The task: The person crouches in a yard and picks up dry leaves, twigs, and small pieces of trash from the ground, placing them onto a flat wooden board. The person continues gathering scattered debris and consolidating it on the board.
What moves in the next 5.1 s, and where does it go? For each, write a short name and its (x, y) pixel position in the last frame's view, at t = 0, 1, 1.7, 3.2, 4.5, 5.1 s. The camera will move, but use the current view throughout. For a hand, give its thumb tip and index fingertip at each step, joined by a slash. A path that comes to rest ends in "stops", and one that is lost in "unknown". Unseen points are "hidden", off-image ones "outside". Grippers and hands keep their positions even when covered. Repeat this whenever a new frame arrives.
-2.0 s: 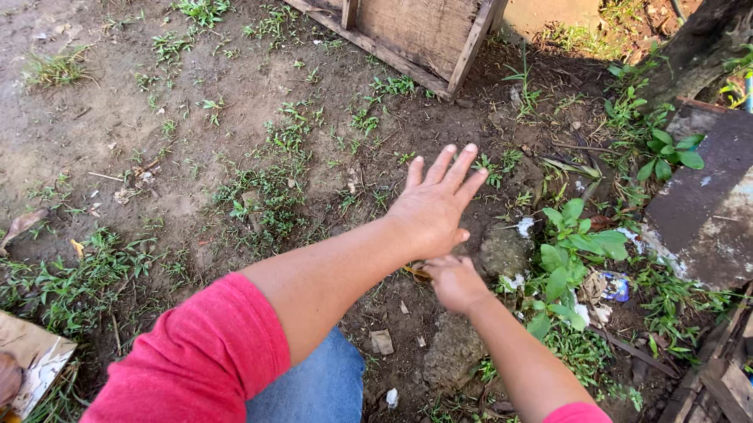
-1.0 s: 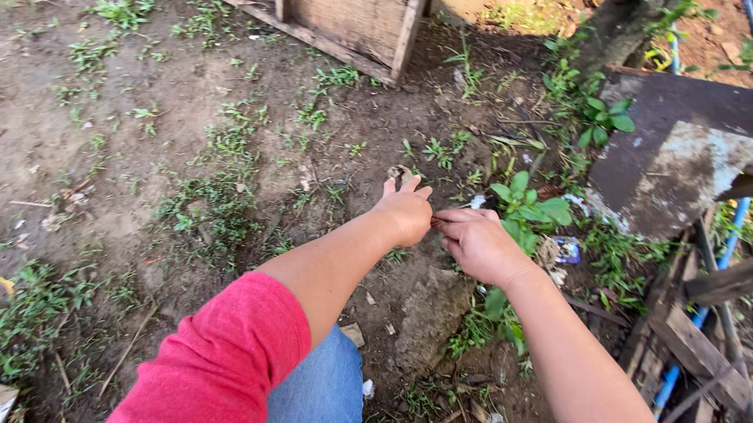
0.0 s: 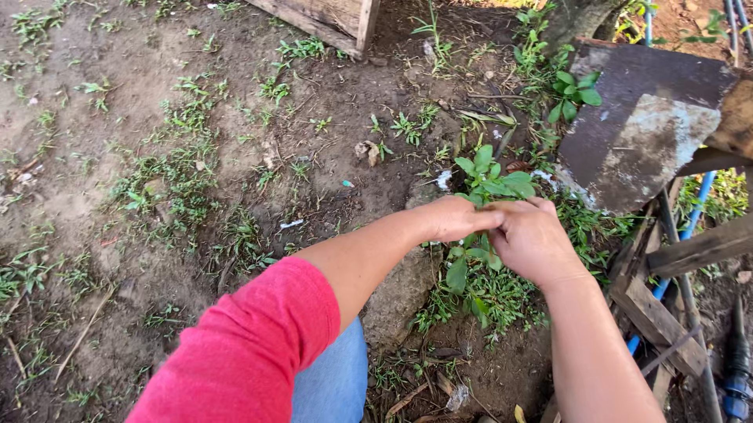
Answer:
orange-brown dry leaves: (458, 227) (473, 230) (461, 222) (432, 195) (430, 205) (423, 222)
small blue printed wrapper: (520, 215) (520, 215) (520, 215) (531, 210) (521, 229) (440, 194)
left hand: (499, 218)/(475, 226) (464, 232)/(457, 233) (442, 236)/(436, 235) (398, 229)/(397, 225) (413, 223)/(412, 221) (408, 217)/(414, 214)
right hand: (491, 234)/(485, 225) (509, 252)/(499, 240) (523, 262)/(520, 246) (520, 242)/(517, 237) (520, 246)/(534, 243) (475, 216)/(486, 202)

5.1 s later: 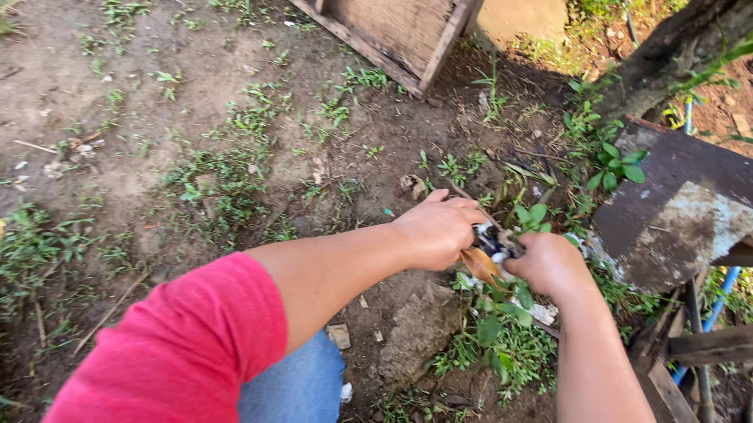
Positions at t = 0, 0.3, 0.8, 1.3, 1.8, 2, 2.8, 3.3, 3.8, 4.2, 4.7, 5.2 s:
orange-brown dry leaves: (480, 264) (421, 252) (329, 249) (119, 288) outside outside outside stops
small blue printed wrapper: (492, 241) (427, 231) (307, 249) (128, 300) outside outside outside stops
crumpled white paper scrap: (542, 314) (542, 314) (542, 314) (542, 314) (542, 314) (542, 314) (542, 314) (542, 314) (542, 314) (542, 314) (535, 311) (523, 310)
flat brown wooden stick: (547, 329) (547, 329) (547, 329) (547, 329) (547, 329) (547, 329) (547, 329) (547, 329) (547, 329) (547, 329) (547, 329) (577, 350)
left hand: (449, 256)/(455, 253) (404, 240)/(409, 226) (315, 242)/(309, 231) (122, 293)/(114, 291) outside outside (203, 246)/(163, 206) (347, 222)/(330, 171) (503, 255)/(512, 194) (504, 281)/(520, 226) (494, 283)/(509, 234) (479, 284)/(492, 236)
right hand: (509, 268)/(521, 257) (423, 248)/(430, 235) (332, 246)/(335, 230) (229, 294)/(205, 228) (171, 352)/(114, 293) (183, 347)/(124, 291) (334, 266)/(329, 204) (419, 247)/(429, 192) (523, 274)/(544, 243) (543, 321)/(549, 308) (539, 342)/(539, 332) (523, 323)/(526, 322)

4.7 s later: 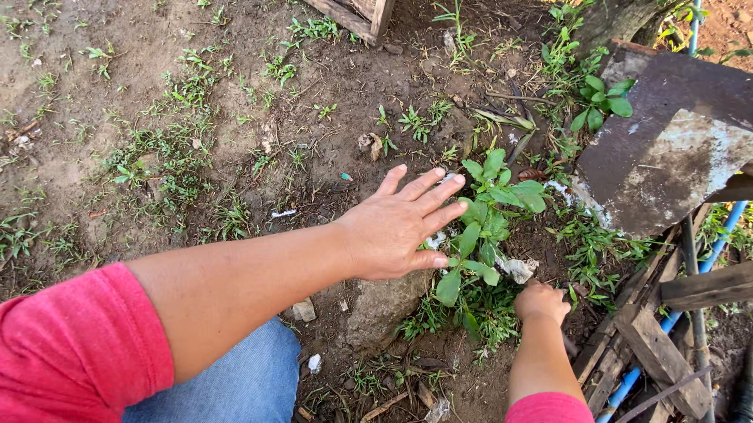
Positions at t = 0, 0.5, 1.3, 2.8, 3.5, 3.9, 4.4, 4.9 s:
crumpled white paper scrap: (518, 269) (506, 268) (544, 213) (76, 273) outside stops
flat brown wooden stick: (568, 344) (554, 319) hidden (72, 262) outside outside stops
left hand: (445, 263)/(464, 201) (427, 266)/(443, 206) (445, 266)/(468, 201) (118, 255)/(115, 251) outside (95, 227)/outside (269, 112)/(202, 18) (353, 101)/(313, 11)
right hand: (530, 294)/(531, 284) (513, 276)/(516, 274) (557, 202)/(567, 193) (186, 294)/(125, 237) (187, 287)/(133, 229) (222, 243)/(190, 173) (310, 184)/(313, 110) (368, 139)/(385, 74)

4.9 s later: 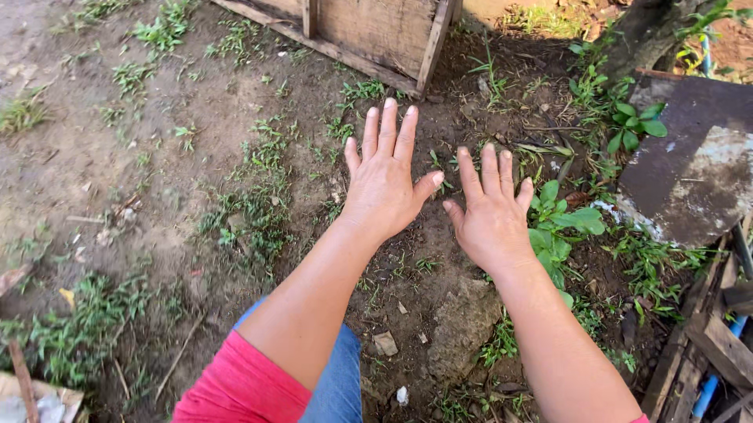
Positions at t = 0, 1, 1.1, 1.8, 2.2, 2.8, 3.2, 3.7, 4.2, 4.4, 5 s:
bunch of long dark dry leaves: (548, 149) (548, 149) (548, 149) (548, 149) (548, 149) (548, 149) (548, 149) (548, 149) (548, 149) (548, 149) (537, 166)
left hand: (439, 179)/(408, 109) (438, 171)/(421, 114) (446, 177)/(433, 118) (405, 166)/(392, 119) (408, 170)/(396, 122) (415, 166)/(404, 118) (437, 165)/(425, 117) (481, 182)/(474, 135) (503, 192)/(503, 147) (506, 197)/(505, 151) (504, 211)/(499, 167)
right hand: (445, 208)/(463, 152) (459, 183)/(474, 132) (460, 175)/(473, 123) (434, 182)/(437, 142) (440, 179)/(447, 140) (477, 146)/(484, 112) (481, 146)/(483, 115) (536, 163)/(533, 135) (535, 167)/(535, 124) (535, 166)/(537, 127) (547, 180)/(550, 176)

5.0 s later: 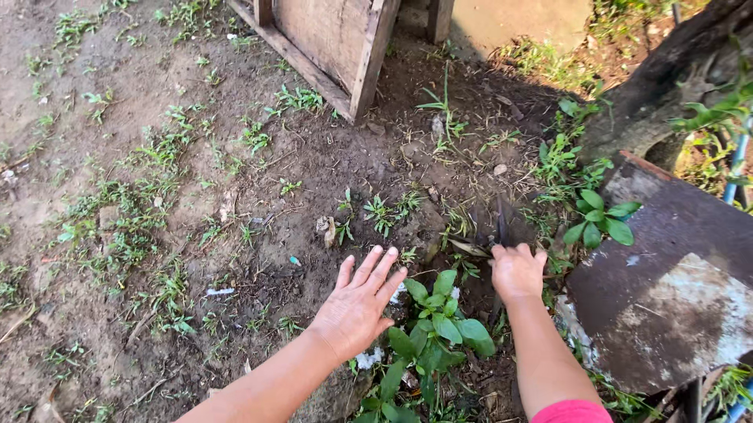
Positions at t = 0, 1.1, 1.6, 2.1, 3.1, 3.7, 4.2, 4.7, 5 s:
bunch of long dark dry leaves: (488, 241) (530, 255) (543, 243) (535, 248) (491, 285) (397, 258) (242, 350) (105, 361) outside
left hand: (391, 324)/(403, 267) (415, 343)/(424, 287) (421, 344)/(431, 285) (418, 347)/(426, 288) (399, 358)/(406, 299) (373, 362)/(355, 304) (311, 356)/(315, 320) (185, 320)/(205, 315) (76, 336)/(95, 326)
right hand: (491, 263)/(497, 258) (538, 276)/(544, 270) (540, 264)/(556, 255) (532, 270)/(545, 260) (507, 301)/(508, 294) (415, 276)/(424, 261) (299, 339)/(298, 317) (191, 359)/(194, 342) (72, 395)/(56, 372)

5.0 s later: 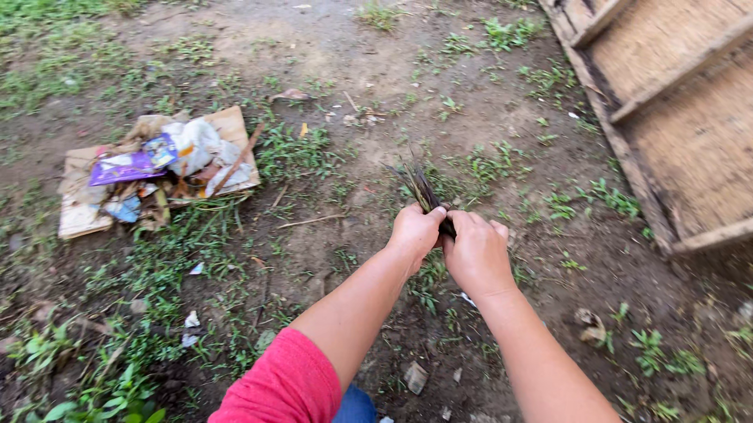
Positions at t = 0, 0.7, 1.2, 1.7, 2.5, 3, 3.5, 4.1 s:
bunch of long dark dry leaves: (425, 195) (295, 209) (234, 205) (204, 134) (221, 165) stops
short brown twig: (318, 292) (318, 292) (318, 292) (318, 292) (318, 292) (318, 292) (345, 261) hidden
left hand: (443, 209)/(448, 212) (310, 222)/(312, 218) (240, 213)/(240, 212) (213, 153)/(195, 137) (257, 264)/(256, 254) (289, 274)/(286, 274) (341, 280)/(329, 267) (313, 238)/(314, 242)
right hand: (444, 236)/(449, 219) (315, 245)/(307, 220) (278, 243)/(266, 207) (275, 243)/(263, 210) (302, 251)/(286, 215) (343, 276)/(330, 235) (356, 278)/(348, 238) (357, 282)/(346, 242)

